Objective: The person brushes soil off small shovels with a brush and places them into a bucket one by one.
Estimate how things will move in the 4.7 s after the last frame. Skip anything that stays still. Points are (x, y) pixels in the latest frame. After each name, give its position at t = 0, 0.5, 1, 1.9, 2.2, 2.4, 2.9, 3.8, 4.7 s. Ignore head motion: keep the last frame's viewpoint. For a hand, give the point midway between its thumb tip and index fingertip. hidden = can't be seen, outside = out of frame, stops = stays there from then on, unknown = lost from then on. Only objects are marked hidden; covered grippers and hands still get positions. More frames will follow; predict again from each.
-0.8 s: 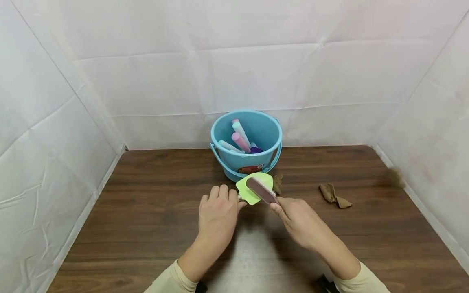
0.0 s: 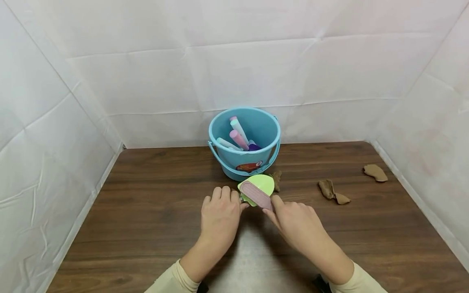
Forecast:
green shovel with wooden handle: (245, 197) (246, 195) (247, 196) (248, 196) (245, 192) (245, 187) (246, 199) (253, 204) (250, 202)
pink scrub brush: (262, 199) (269, 188) (265, 192) (295, 171) (292, 170) (290, 171) (267, 190) (289, 172) (287, 173)
right hand: (271, 208) (281, 196) (278, 199) (303, 184) (303, 184) (301, 185) (280, 199) (296, 185) (294, 187)

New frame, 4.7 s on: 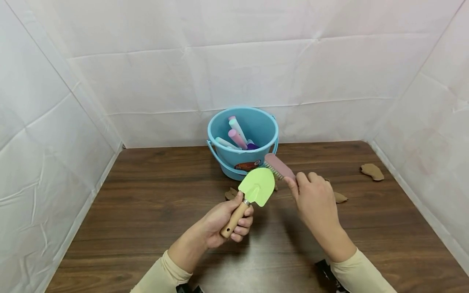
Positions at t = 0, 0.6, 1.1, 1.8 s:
pink scrub brush: (284, 172) (262, 191) (282, 174) (289, 169)
right hand: (292, 185) (274, 201) (288, 190) (295, 184)

